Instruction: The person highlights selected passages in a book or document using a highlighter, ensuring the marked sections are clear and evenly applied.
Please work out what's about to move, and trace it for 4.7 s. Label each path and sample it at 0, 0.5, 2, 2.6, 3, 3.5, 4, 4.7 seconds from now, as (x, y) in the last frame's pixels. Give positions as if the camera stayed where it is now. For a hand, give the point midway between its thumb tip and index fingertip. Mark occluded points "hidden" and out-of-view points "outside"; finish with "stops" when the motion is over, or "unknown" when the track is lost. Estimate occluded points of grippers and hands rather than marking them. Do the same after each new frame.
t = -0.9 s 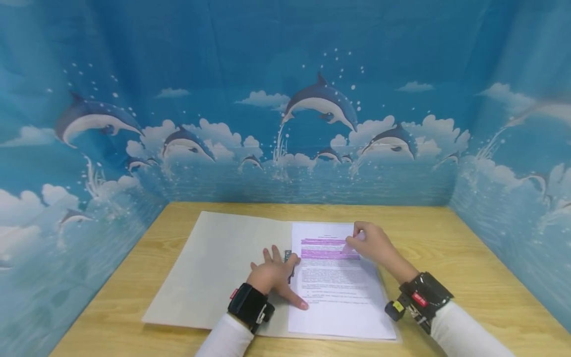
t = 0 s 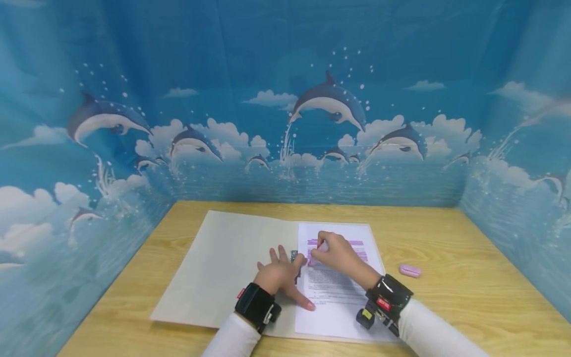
purple highlighter: (318, 254) (319, 255) (348, 257) (364, 257) (375, 257) (381, 259) (376, 256) (316, 254)
right hand: (314, 252) (318, 252) (348, 253) (364, 254) (373, 254) (380, 255) (372, 252) (312, 253)

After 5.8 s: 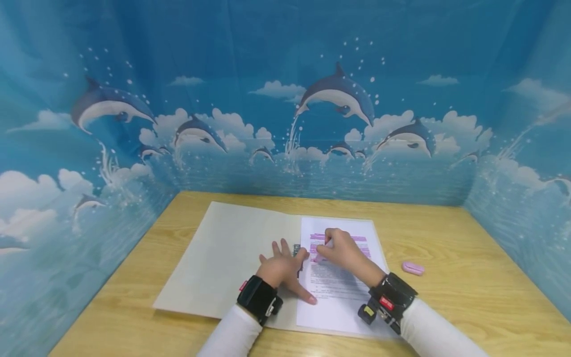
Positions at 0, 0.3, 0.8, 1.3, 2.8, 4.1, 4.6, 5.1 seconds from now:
purple highlighter: (323, 252) (325, 251) (324, 257) (322, 258) (338, 262) (365, 265) (379, 266) (390, 267)
right hand: (322, 249) (323, 249) (320, 255) (318, 257) (335, 260) (365, 263) (378, 264) (390, 265)

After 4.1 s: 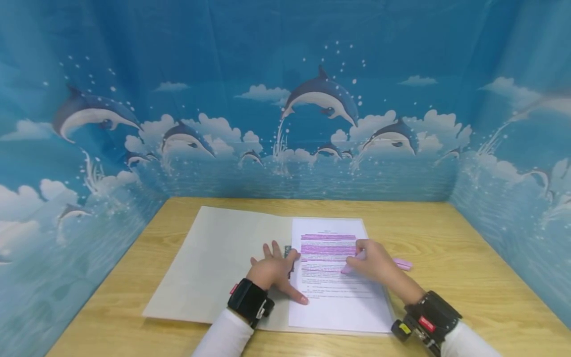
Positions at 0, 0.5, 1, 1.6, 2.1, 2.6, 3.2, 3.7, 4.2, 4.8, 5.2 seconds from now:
purple highlighter: (353, 263) (367, 263) (378, 263) (355, 258) (312, 260) (311, 259) (312, 260) (321, 261) (334, 261) (353, 263) (367, 263)
right hand: (353, 261) (366, 261) (377, 262) (354, 257) (309, 258) (306, 258) (309, 259) (319, 260) (333, 260) (353, 260) (366, 261)

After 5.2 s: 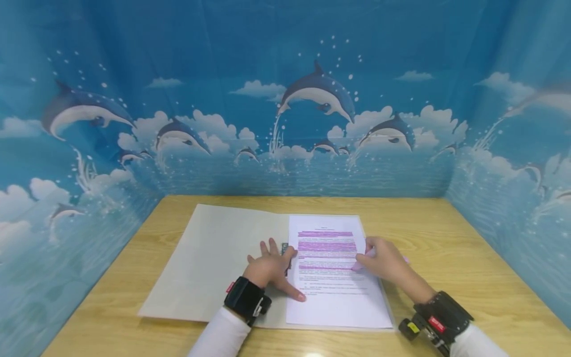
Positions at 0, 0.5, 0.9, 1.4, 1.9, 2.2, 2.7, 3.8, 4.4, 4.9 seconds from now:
purple highlighter: (364, 260) (374, 260) (352, 255) (310, 256) (309, 257) (311, 258) (316, 258) (332, 260) (339, 259) (344, 260)
right hand: (362, 257) (372, 257) (350, 253) (306, 256) (305, 257) (308, 257) (315, 257) (332, 257) (338, 257) (342, 257)

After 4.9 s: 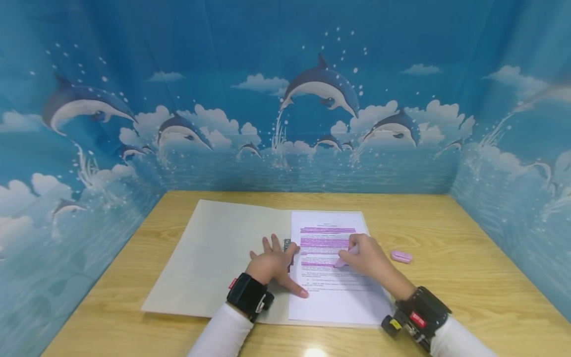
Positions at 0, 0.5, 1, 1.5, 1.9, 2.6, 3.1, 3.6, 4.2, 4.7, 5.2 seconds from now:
purple highlighter: (347, 257) (351, 257) (357, 258) (359, 258) (363, 257) (373, 257) (380, 258) (342, 251) (311, 255) stops
right hand: (345, 254) (350, 255) (356, 254) (359, 254) (363, 255) (373, 255) (381, 254) (340, 249) (310, 254) stops

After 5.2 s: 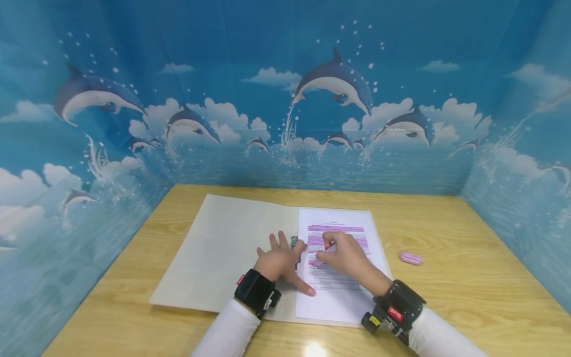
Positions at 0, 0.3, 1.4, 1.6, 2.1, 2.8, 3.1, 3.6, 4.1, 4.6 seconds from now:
purple highlighter: (324, 256) (328, 256) (346, 258) (351, 258) (360, 259) (379, 260) (385, 261) (385, 259) (337, 264) (325, 264)
right hand: (322, 255) (326, 255) (344, 257) (349, 257) (359, 257) (377, 259) (383, 258) (382, 256) (336, 262) (321, 265)

